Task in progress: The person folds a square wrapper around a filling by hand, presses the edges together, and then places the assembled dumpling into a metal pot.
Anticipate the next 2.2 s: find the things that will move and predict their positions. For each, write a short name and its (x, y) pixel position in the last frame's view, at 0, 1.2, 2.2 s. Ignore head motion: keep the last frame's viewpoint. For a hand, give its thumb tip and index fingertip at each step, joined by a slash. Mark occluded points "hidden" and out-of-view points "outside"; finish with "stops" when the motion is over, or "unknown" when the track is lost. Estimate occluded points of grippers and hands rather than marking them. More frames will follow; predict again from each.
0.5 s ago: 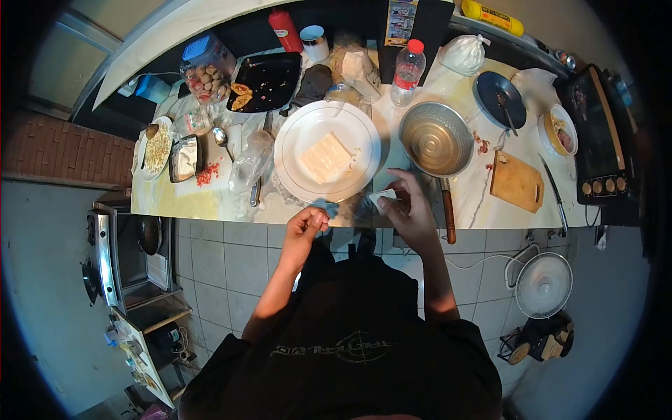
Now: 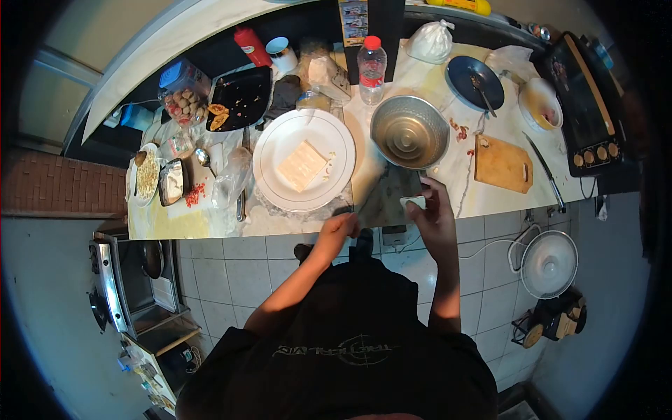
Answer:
metal saucepan with wooden handle: (410, 133) (405, 145) (324, 196)
folded white dumpling: (413, 203) (462, 219) (371, 215)
left hand: (355, 217)/(357, 227) (407, 197)/(401, 208) (324, 260)/(317, 277)
right hand: (410, 206)/(421, 181) (458, 220)/(473, 197) (370, 214)/(374, 180)

